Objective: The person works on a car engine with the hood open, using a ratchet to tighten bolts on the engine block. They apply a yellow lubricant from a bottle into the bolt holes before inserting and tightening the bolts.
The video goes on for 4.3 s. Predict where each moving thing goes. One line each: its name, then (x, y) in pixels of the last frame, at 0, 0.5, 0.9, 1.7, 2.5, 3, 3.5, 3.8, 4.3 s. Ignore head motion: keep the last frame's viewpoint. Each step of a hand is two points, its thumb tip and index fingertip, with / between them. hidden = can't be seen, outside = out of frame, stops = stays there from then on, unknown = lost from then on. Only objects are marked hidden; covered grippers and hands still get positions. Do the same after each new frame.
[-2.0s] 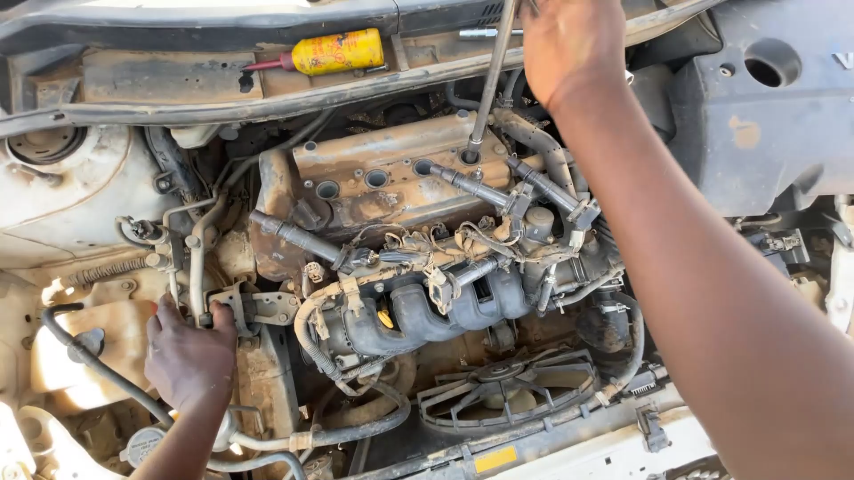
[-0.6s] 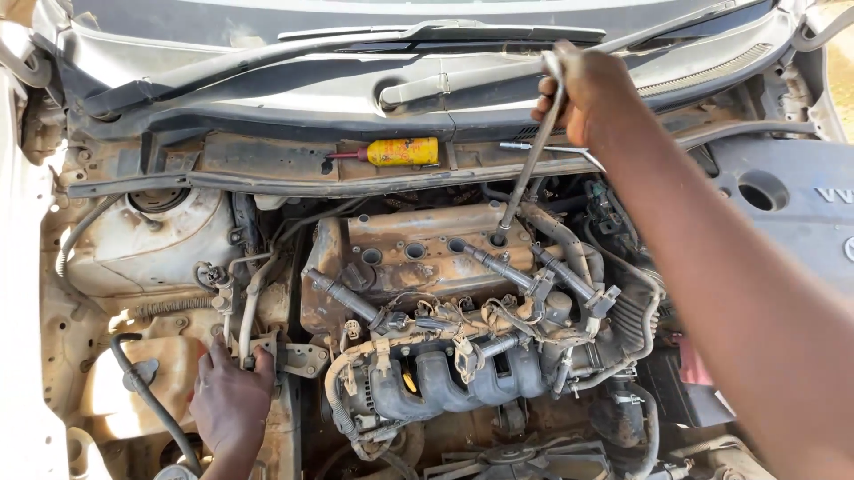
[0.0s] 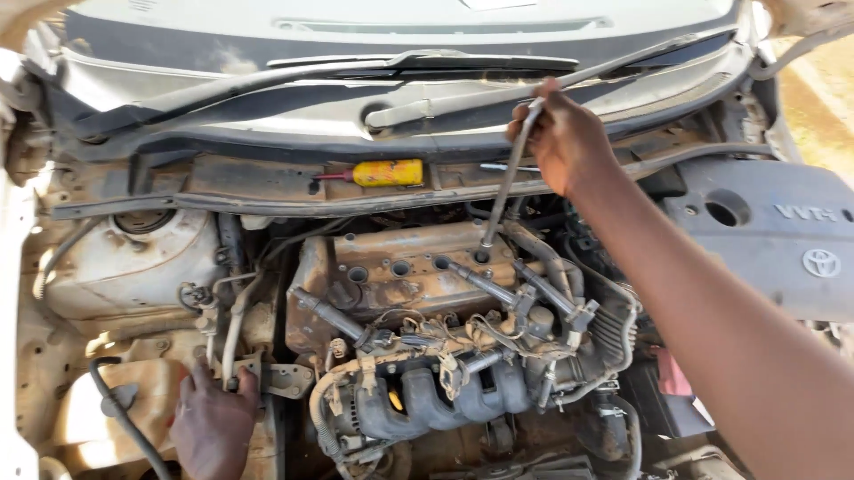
L-shaped metal socket wrench: (512, 165) (525, 171) (514, 166) (514, 170) (516, 188) (526, 172) (522, 187) (529, 168) (519, 177)
right hand: (549, 93)/(540, 95) (569, 131)/(584, 119) (511, 97)/(513, 95) (495, 94)/(497, 90) (494, 142)/(502, 143) (580, 107)/(564, 98) (537, 148)/(540, 127) (567, 100)/(537, 94) (547, 112)/(551, 114)

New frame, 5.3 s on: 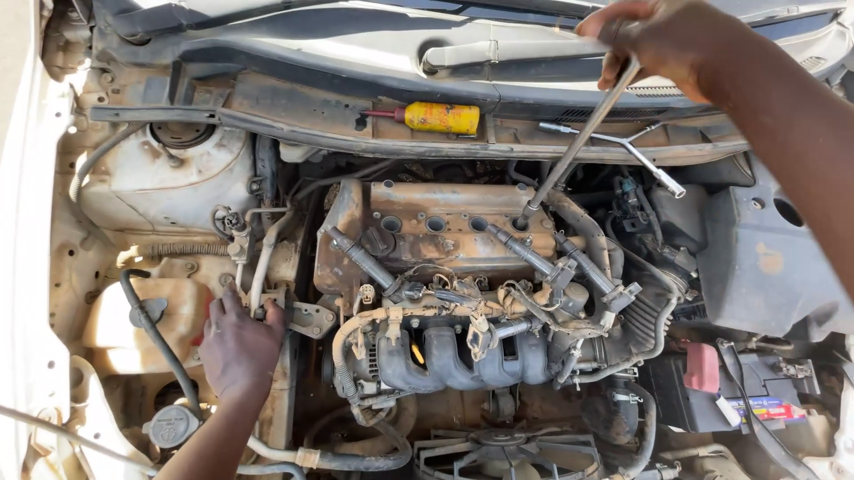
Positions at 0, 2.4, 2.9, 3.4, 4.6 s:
L-shaped metal socket wrench: (588, 127) (592, 141) (588, 152) hidden (567, 134)
right hand: (597, 27)/(594, 45) (673, 90)/(694, 61) (615, 109)/(627, 96) unknown

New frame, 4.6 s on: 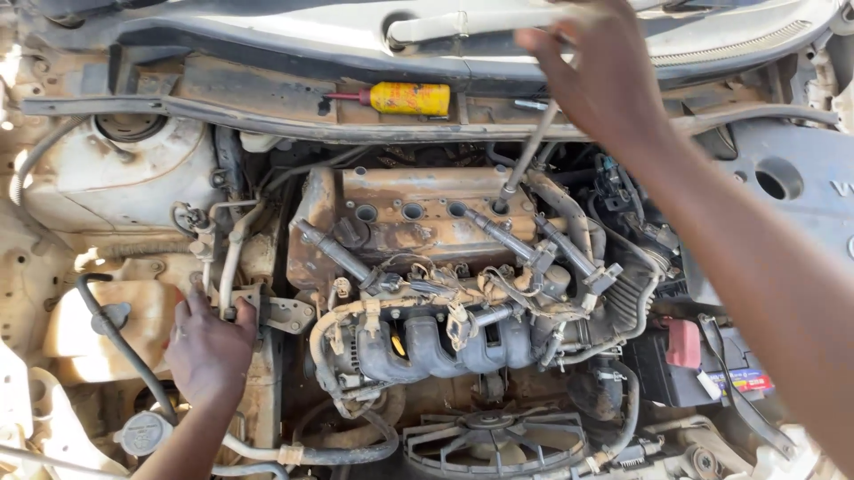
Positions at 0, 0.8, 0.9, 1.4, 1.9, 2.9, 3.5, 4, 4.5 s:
L-shaped metal socket wrench: (546, 117) (570, 101) (554, 105) (575, 104) (558, 109) (632, 46) (633, 116) (616, 119) (604, 110)
right hand: (532, 45)/(553, 45) (649, 41)/(663, 27) (640, 17)/(621, 7) (630, 52)/(621, 42) (568, 67)/(572, 43) (634, 39)/(654, 1) (729, 98)/(734, 89) (656, 122)/(656, 118) (377, 318)/(359, 284)

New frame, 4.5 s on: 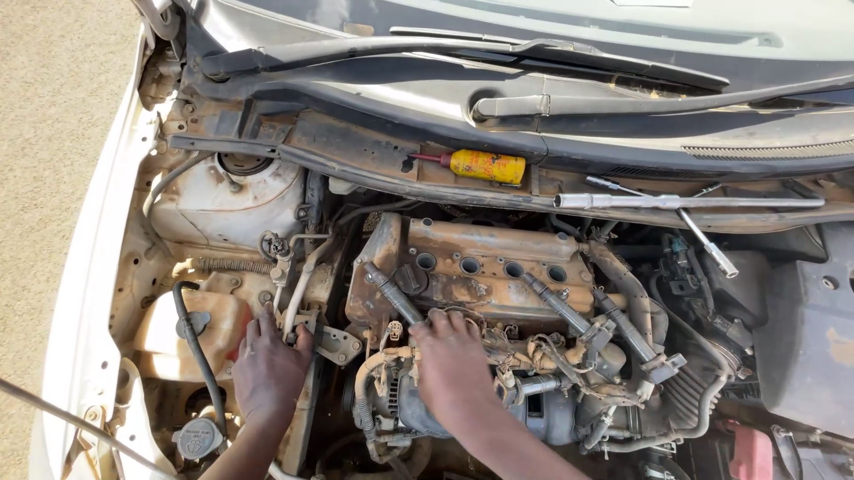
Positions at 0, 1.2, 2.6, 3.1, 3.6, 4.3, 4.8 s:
yellow oil bottle with red nozzle: (484, 165) (484, 165) (484, 165) (484, 165) (484, 165) (474, 166) (505, 263)
black ignition coil: (400, 301) (445, 239) (459, 248) (431, 328) (395, 329) (393, 332) (392, 337)
left hand: (305, 324)/(260, 304) (305, 325)/(268, 304) (304, 328)/(268, 306) (339, 326)/(346, 311) (397, 324)/(397, 314) (399, 331)/(389, 312) (392, 331)/(390, 315)
right hand: (429, 366)/(416, 329) (446, 233)/(437, 235) (462, 245)/(485, 230) (442, 391)/(453, 363) (510, 189)/(516, 171) (485, 186)/(498, 157) (514, 283)/(529, 259)

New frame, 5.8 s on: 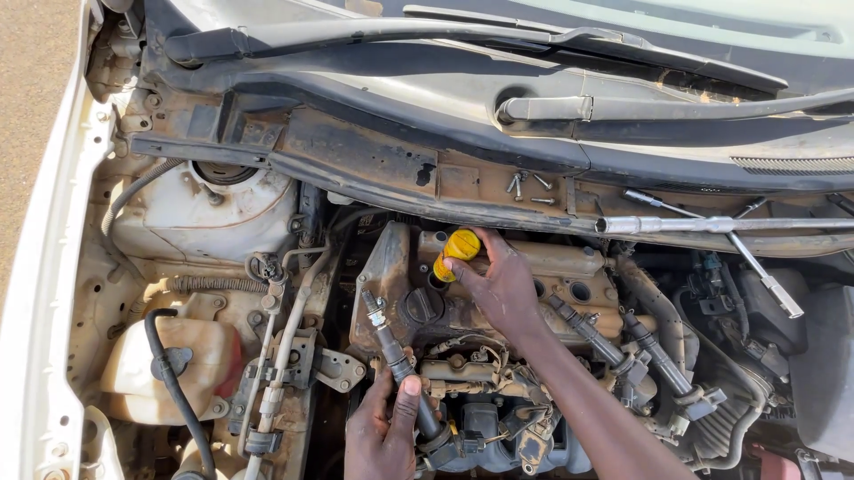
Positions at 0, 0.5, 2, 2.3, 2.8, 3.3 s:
yellow oil bottle with red nozzle: (456, 253) (468, 255) stops
right hand: (444, 260)/(472, 231) (459, 259)/(480, 239) (464, 253)/(484, 235) stops

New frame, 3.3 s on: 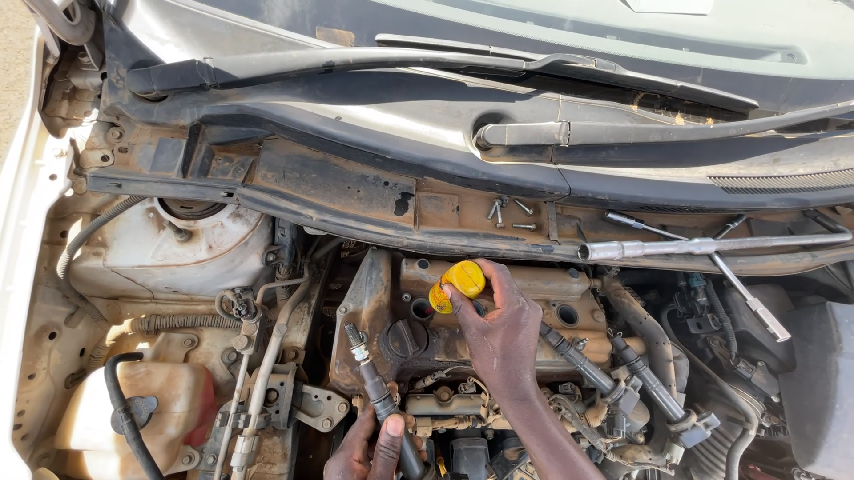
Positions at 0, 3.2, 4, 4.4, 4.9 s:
yellow oil bottle with red nozzle: (458, 285) (493, 208) stops
black ignition coil: (387, 413) (387, 435) (507, 301) (484, 285) (476, 289)
left hand: (396, 414)/(390, 386) (413, 415)/(400, 436) (406, 388)/(404, 379) (399, 398)/(400, 392) (399, 402)/(400, 395)
right hand: (449, 287)/(467, 266) outside/(424, 446) (511, 301)/(543, 286) (466, 292)/(500, 309) (479, 311)/(481, 275)

